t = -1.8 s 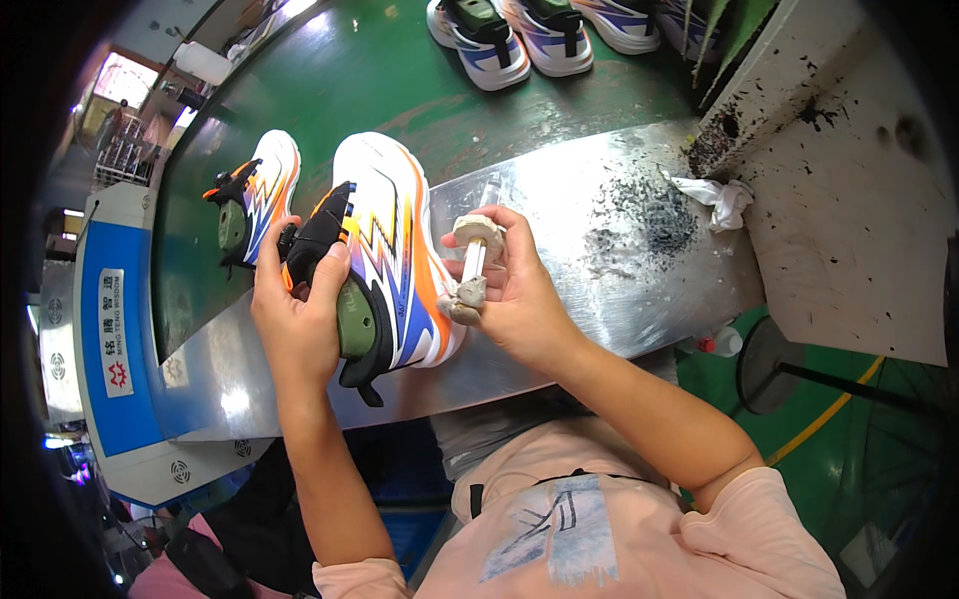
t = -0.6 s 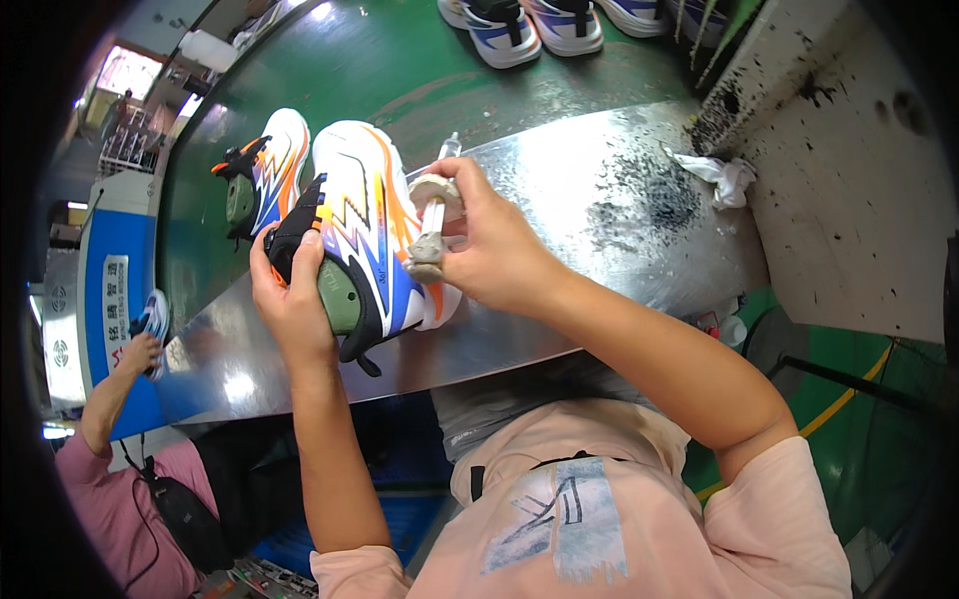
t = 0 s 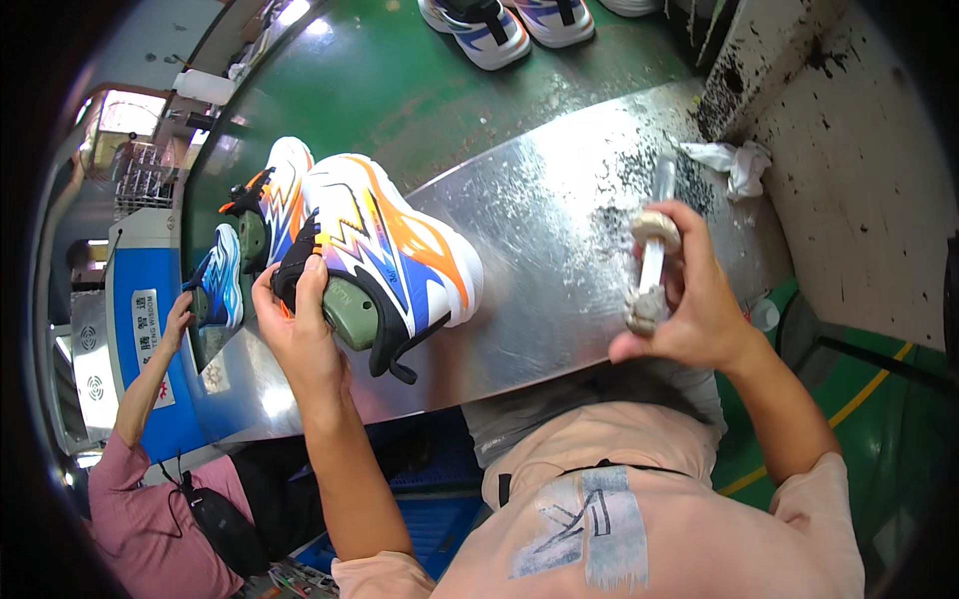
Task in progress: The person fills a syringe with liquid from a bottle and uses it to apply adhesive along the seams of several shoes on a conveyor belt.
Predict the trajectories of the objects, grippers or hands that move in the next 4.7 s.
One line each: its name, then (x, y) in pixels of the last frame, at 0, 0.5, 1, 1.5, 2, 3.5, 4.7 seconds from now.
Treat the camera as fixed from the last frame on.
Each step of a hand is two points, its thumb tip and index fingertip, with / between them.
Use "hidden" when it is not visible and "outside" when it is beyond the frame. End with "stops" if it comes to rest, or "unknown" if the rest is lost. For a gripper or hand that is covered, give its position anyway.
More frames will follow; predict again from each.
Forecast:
clear syringe with taped grips: (656, 240) (660, 244) (674, 237) (668, 245) (703, 297) (708, 229) (682, 222)
white, orange and blue sneaker: (382, 262) (377, 189) (374, 214) (408, 237) (437, 280) (412, 243) (440, 37)
white, orange and blue sneaker: (274, 195) (274, 195) (274, 195) (274, 195) (274, 195) (274, 195) (298, 198)
left hand: (307, 262)/(289, 257) (290, 164)/(284, 156) (279, 149)/(297, 147) (314, 248)/(298, 231) (364, 317)/(335, 306) (336, 272)/(314, 258) (273, 223)/(275, 211)
right hand: (613, 359)/(647, 210) (615, 354)/(655, 216) (629, 340)/(667, 213) (643, 367)/(661, 223) (796, 383)/(683, 256) (696, 354)/(703, 201) (652, 311)/(677, 203)

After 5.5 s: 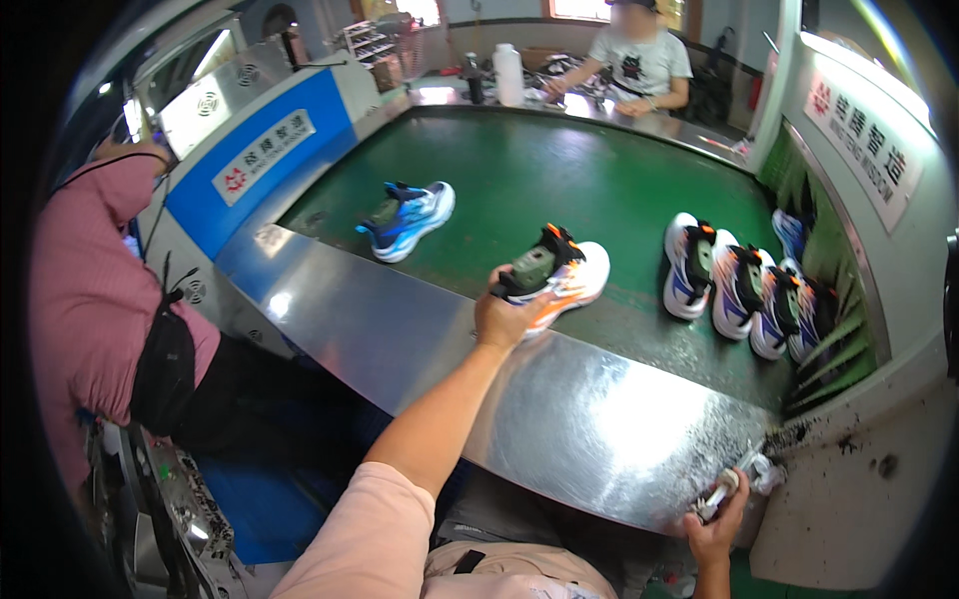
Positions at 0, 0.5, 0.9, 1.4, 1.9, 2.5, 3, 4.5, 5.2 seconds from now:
clear syringe with taped grips: (727, 485) (717, 487) (713, 488) (704, 498) (694, 516) (693, 514) (715, 487) (627, 444) (660, 526)
white, orange and blue sneaker: (554, 282) (538, 331) (604, 379) (595, 438) (594, 440) (597, 438) (564, 462) (551, 460) (562, 469)
left hand: (546, 297)/(514, 274) (549, 397)/(503, 357) (562, 418)/(598, 327) (545, 465)/(584, 452) (547, 470)/(584, 451) (555, 462)/(590, 448) (558, 526)/(576, 521) (556, 544)/(570, 533) (550, 531)/(563, 522)
right hand: (682, 516)/(734, 470) (672, 518)/(725, 472) (667, 523)/(724, 469) (649, 541)/(701, 488) (640, 562)/(699, 500) (642, 561)/(699, 498) (765, 523)/(716, 467) (756, 433)/(605, 424) (747, 547)/(642, 512)

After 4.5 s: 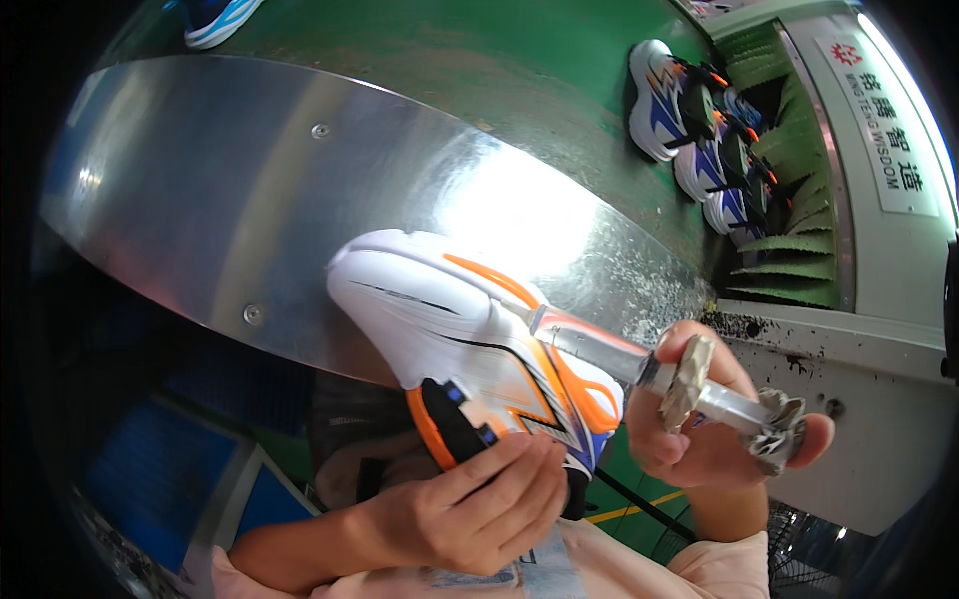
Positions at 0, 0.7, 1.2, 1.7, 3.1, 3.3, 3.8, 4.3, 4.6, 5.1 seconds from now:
clear syringe with taped grips: (682, 385) (677, 470) (681, 456) (669, 448) (672, 478) (677, 456) (660, 347) (688, 440) (712, 459) (701, 472)
white, orange and blue sneaker: (479, 352) (513, 380) (564, 389) (599, 382) (649, 404) (651, 404) (527, 399) (483, 405) (497, 412) (539, 403)
left hand: (532, 502)/(546, 481) (510, 477)/(532, 466) (537, 463)/(555, 440) (549, 444)/(577, 397) (680, 336)/(659, 286) (664, 358)/(667, 305) (491, 450)/(525, 463) (462, 473)/(477, 490) (460, 466)/(472, 485) (466, 459)/(482, 451)
right hand: (862, 425)/(638, 338) (775, 502)/(640, 441) (747, 470)/(645, 436) (739, 469)/(617, 427) (704, 552)/(639, 445) (726, 495)/(671, 432) (777, 305)/(635, 332) (830, 435)/(638, 414) (810, 456)/(662, 435) (773, 490)/(666, 450)

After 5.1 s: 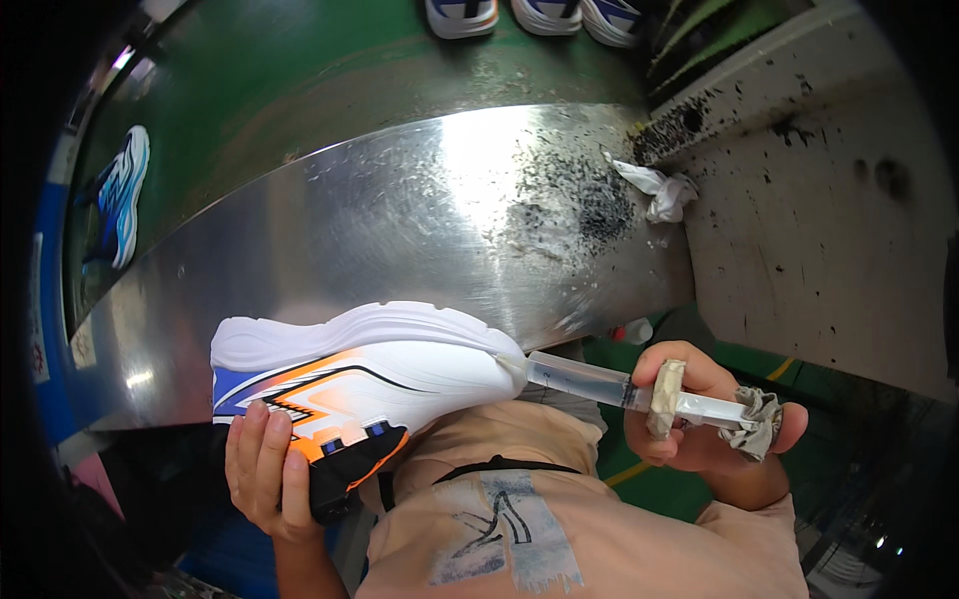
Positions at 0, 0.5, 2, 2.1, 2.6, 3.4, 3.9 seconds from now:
clear syringe with taped grips: (662, 400) (649, 400) (644, 276) (626, 284) (636, 298) (566, 361) (645, 270)
white, orange and blue sneaker: (357, 386) (359, 348) (330, 283) (333, 300) (328, 323) (338, 320) (311, 315)
left hand: (330, 456)/(289, 451) (342, 416)/(277, 379) (285, 339)/(237, 276) (296, 351)/(241, 300) (290, 368)/(237, 316) (292, 366)/(241, 315) (303, 390)/(234, 377)
right hand: (827, 398)/(601, 374) (805, 449)/(592, 363) (660, 394)/(620, 233) (621, 400)/(605, 247) (774, 332)/(581, 276) (684, 471)/(515, 329) (670, 372)/(627, 229)

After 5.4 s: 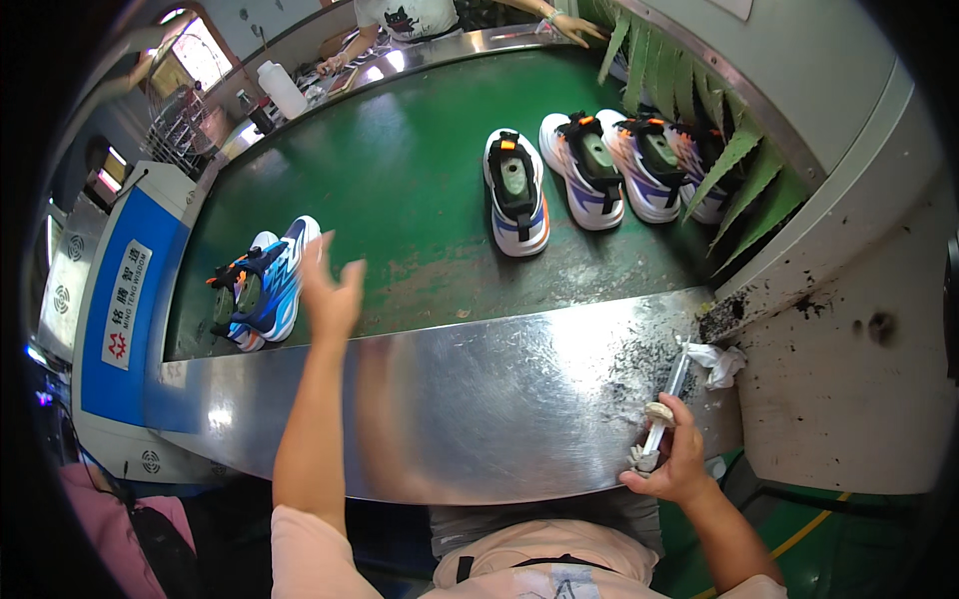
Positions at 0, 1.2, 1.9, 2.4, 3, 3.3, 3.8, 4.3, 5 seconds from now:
clear syringe with taped grips: (661, 416) (647, 425) (651, 468) (662, 447) (408, 430) (346, 422) (322, 435) (466, 474) (565, 538)
navy and light blue sneaker: (276, 282) (276, 282) (429, 449) (446, 463) (451, 470) (430, 471) (421, 469) (439, 470) (462, 472)
left hand: (353, 265)/(323, 237) (376, 502)/(340, 435) (435, 497)/(443, 462) (442, 506)/(455, 493) (481, 546)/(489, 534) (486, 551)/(489, 535) (482, 548)/(485, 532) (474, 549)/(480, 537) (464, 539)/(470, 529)
right hand: (614, 479)/(661, 397) (613, 485)/(653, 392) (613, 539)/(653, 441) (636, 517)/(665, 421) (452, 365)/(388, 408) (304, 344)/(343, 405) (233, 407)/(350, 415) (565, 503)/(443, 453) (678, 592)/(549, 512)

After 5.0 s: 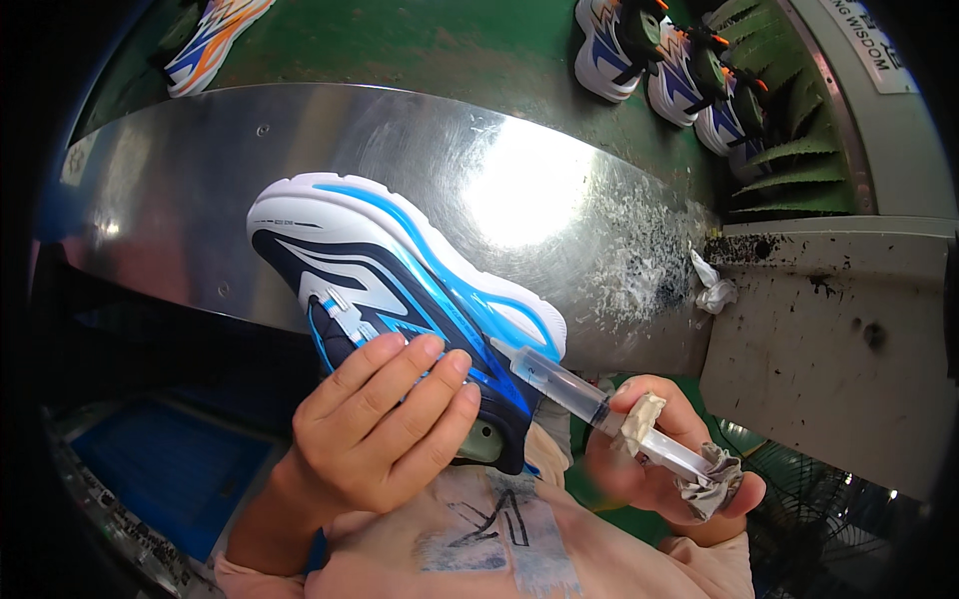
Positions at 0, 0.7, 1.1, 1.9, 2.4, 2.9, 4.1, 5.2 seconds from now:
clear syringe with taped grips: (635, 425) (659, 389) (652, 392) (672, 376) (659, 414) (663, 368) (667, 419) (677, 436)
navy and light blue sneaker: (412, 307) (468, 308) (497, 302) (576, 301) (579, 333) (601, 324) (412, 352) (481, 317)
left hand: (438, 412)/(459, 398) (447, 394)/(465, 360) (447, 384)/(472, 321) (529, 310)/(569, 215) (585, 251)/(540, 196) (602, 317)/(653, 240) (390, 416)/(387, 420) (408, 368)/(401, 301)
right hand: (793, 490)/(589, 386) (766, 405)/(643, 364) (745, 413)/(621, 373) (746, 415)/(615, 345) (722, 502)/(608, 369) (734, 399)/(659, 342) (851, 456)/(629, 387) (773, 503)/(634, 401)

